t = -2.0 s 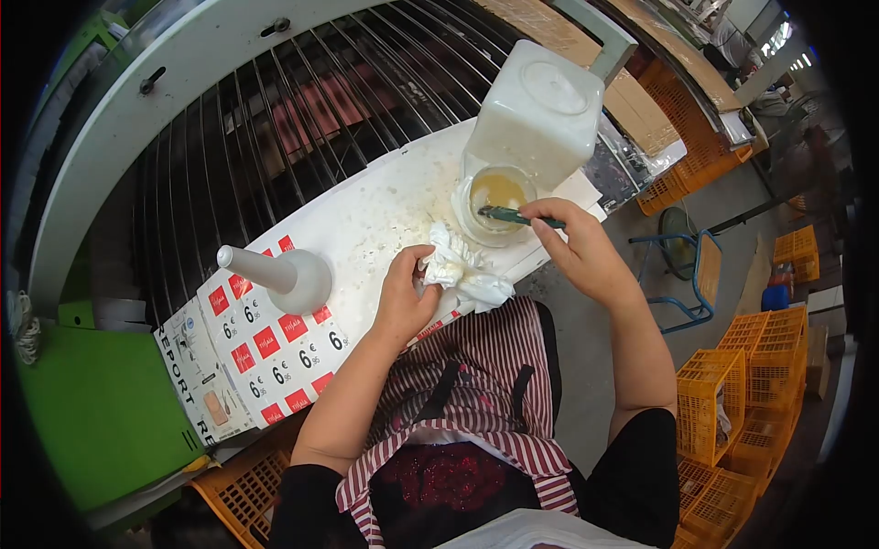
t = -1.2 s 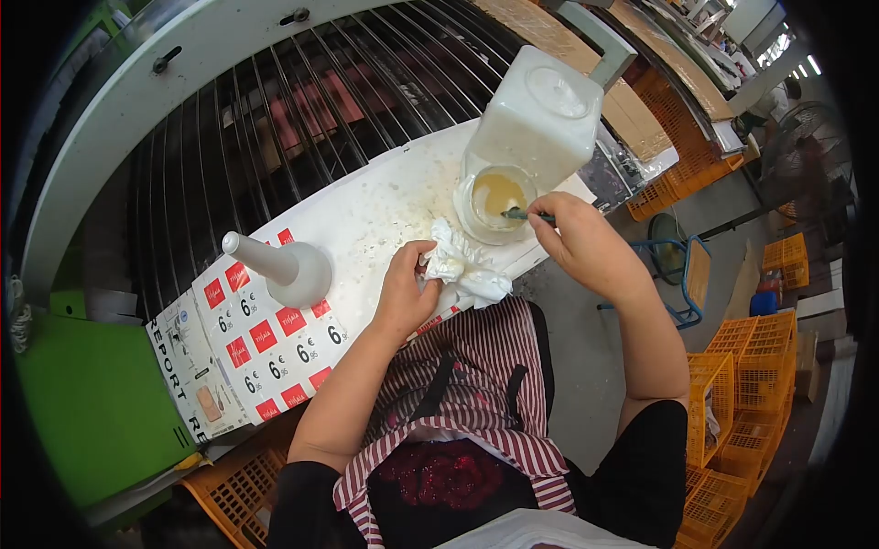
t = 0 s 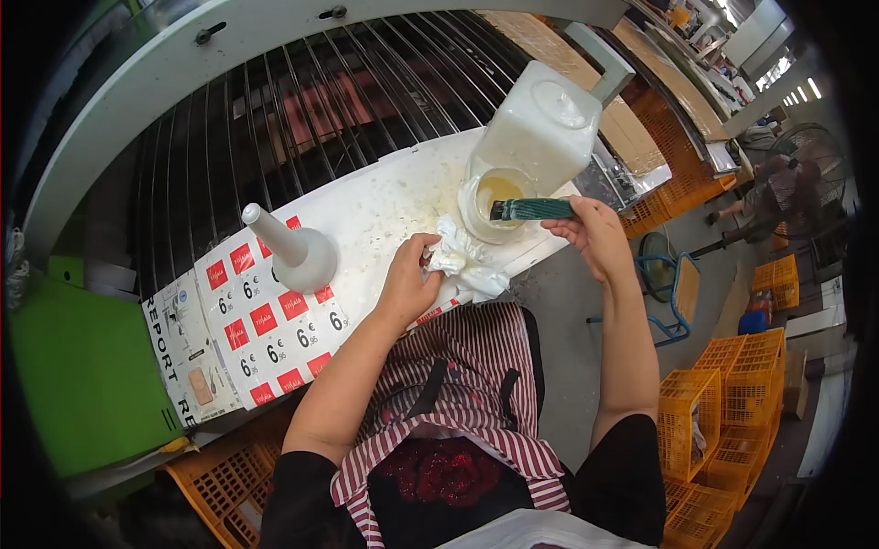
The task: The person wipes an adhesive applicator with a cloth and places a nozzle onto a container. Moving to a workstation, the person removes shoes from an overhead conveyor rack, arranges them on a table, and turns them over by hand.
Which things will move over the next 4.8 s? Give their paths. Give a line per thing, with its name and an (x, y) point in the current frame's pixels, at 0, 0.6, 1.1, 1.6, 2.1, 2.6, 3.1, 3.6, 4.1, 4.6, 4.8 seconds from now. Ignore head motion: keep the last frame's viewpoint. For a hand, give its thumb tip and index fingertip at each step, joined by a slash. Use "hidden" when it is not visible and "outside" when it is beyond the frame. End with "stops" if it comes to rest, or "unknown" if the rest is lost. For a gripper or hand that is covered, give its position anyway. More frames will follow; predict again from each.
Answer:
green adhesive applicator brush: (533, 210) (504, 267) (518, 274) (583, 293) (650, 324) (661, 330) (568, 208) (508, 196) (505, 213) hidden hidden
crumpled white cloth: (464, 261) (464, 260) (465, 257) (460, 250) (589, 225) (587, 209) stops
white funnel-shaped nozzle: (294, 250) (294, 250) (294, 250) (294, 250) (294, 250) (294, 250) (294, 250) (302, 186) (542, 161) (520, 173) (522, 165)
left hand: (439, 272)/(435, 241) (440, 269)/(433, 241) (443, 268)/(433, 240) (443, 258)/(425, 238) (590, 236)/(574, 212) (585, 249)/(571, 198) (288, 203)/(161, 198) (340, 184)/(320, 161) (594, 140)/(569, 107) (549, 147)/(530, 131) (544, 138)/(526, 122)
right hand: (573, 196)/(553, 204) (527, 279)/(516, 267) (541, 291)/(533, 276) (610, 307)/(594, 293) (669, 350)/(660, 332) (671, 343)/(668, 334) (577, 215)/(579, 213) (510, 199)/(517, 200) (516, 206)/(520, 204) (559, 234)/(564, 222) (567, 223)/(570, 208)

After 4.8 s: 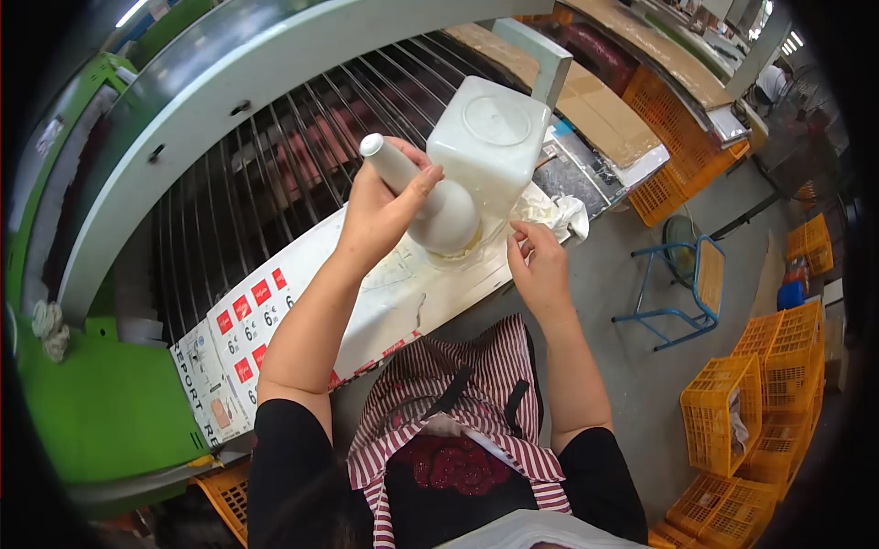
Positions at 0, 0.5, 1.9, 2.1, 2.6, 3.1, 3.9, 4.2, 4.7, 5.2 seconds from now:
white funnel-shaped nozzle: (429, 203) (440, 177) (467, 185) (467, 185) (467, 185) hidden hidden hidden hidden hidden
left hand: (436, 173)/(417, 161) (458, 155)/(440, 146) (714, 66)/(701, 35) (686, 55)/(677, 41) (655, 47)/(653, 43) (663, 30)/(654, 21) outside outside outside outside
right hand: (512, 245)/(515, 228) (487, 234)/(483, 215) (701, 232)/(694, 226) (703, 209)/(696, 206) (714, 124)/(708, 124) (707, 51)/(703, 51) outside outside outside outside

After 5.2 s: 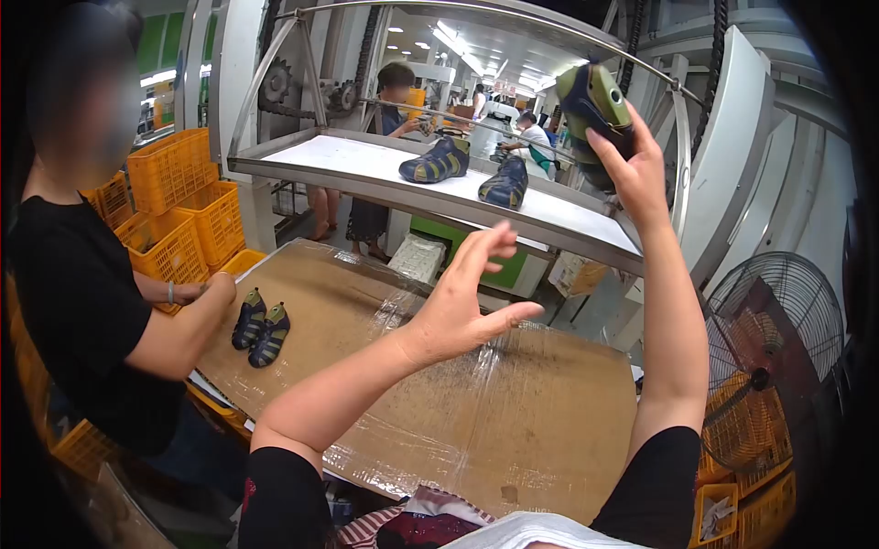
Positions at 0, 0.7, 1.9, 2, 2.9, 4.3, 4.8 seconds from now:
navy and green shoe: (593, 113) (399, 415) (335, 409) (334, 408) (332, 411) (322, 403) (322, 403)
navy and green shoe: (504, 183) (498, 198) (357, 394) (358, 393) (358, 397) (342, 382) (347, 385)
left hand: (531, 312)/(511, 229) (408, 422)/(406, 411) (346, 421)/(318, 391) (344, 417)/(317, 392) (334, 420)/(315, 391) (310, 405)/(321, 356) (300, 398)/(324, 383)
right hand: (592, 136)/(606, 99) (484, 175)/(513, 193) (359, 412)/(372, 386) (359, 413)/(372, 387) (363, 418)/(372, 387) (372, 390)/(373, 380) (381, 388)/(377, 388)

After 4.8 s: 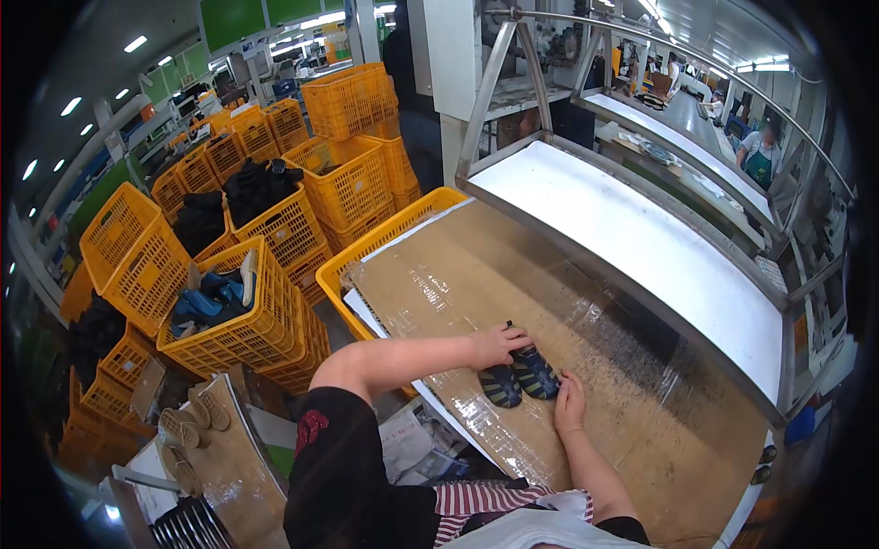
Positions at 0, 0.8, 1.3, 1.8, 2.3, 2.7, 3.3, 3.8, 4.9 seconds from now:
navy and green shoe: (499, 382) (499, 383) (435, 267) (429, 274) (429, 276) (427, 276) stops
navy and green shoe: (533, 371) (525, 361) (412, 252) (402, 265) (405, 267) (402, 265) (396, 266) stops
left hand: (479, 373)/(511, 363) (473, 379)/(489, 365) (440, 289)/(415, 277) (432, 287)/(406, 284) (436, 286)/(406, 285) (435, 285)/(406, 279) (432, 295)/(406, 284) stops
right hand: (565, 383)/(560, 380) (564, 383)/(559, 381) (561, 384)/(558, 381) (560, 387)/(558, 381) (560, 393)/(558, 384) (561, 393)/(558, 384) (558, 393)/(555, 383) (558, 395)/(553, 385) (572, 365)/(573, 344)

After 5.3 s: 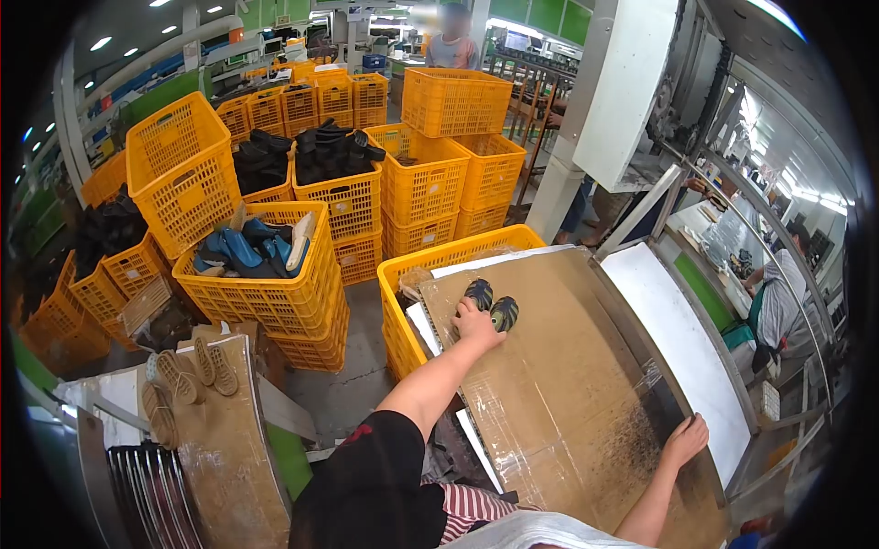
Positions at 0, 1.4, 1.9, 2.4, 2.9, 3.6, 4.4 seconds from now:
right hand: (690, 419)/(698, 415) (685, 421)/(704, 402) (689, 419)/(705, 401) (693, 415)/(706, 399) (692, 414)/(709, 395) (697, 411)/(712, 392) (631, 427)/(646, 407)

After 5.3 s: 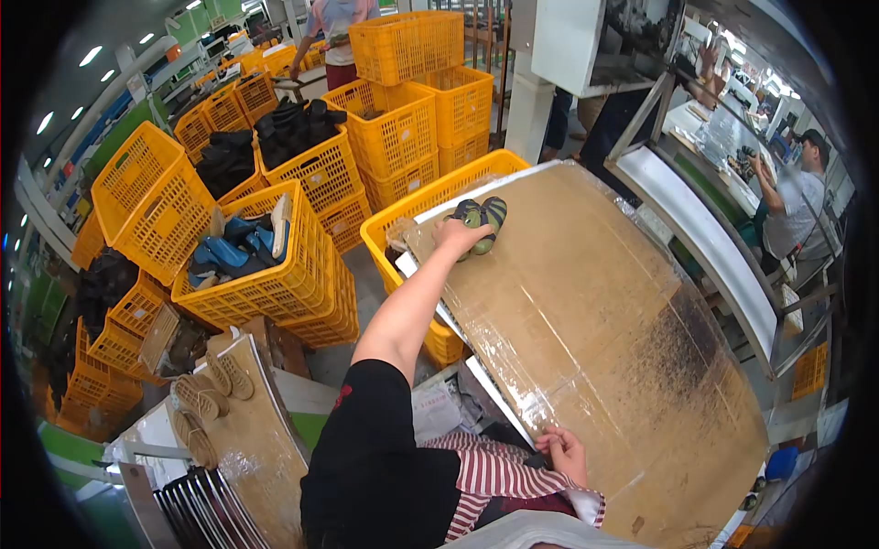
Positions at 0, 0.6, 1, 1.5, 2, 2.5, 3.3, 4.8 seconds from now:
navy and green shoe: (489, 220) (514, 215) (517, 222) (519, 222) (521, 223) (521, 223) (521, 223) hidden
navy and green shoe: (467, 215) (487, 205) (496, 192) (496, 206) (496, 219) (496, 219) (496, 219) hidden
left hand: (490, 234)/(464, 230) (524, 226)/(492, 218) (536, 214)/(504, 185) unknown
right hand: (551, 436)/(545, 430) (555, 448)/(551, 437) (555, 449)/(550, 441) (558, 453)/(554, 443) (609, 456)/(606, 446) unknown

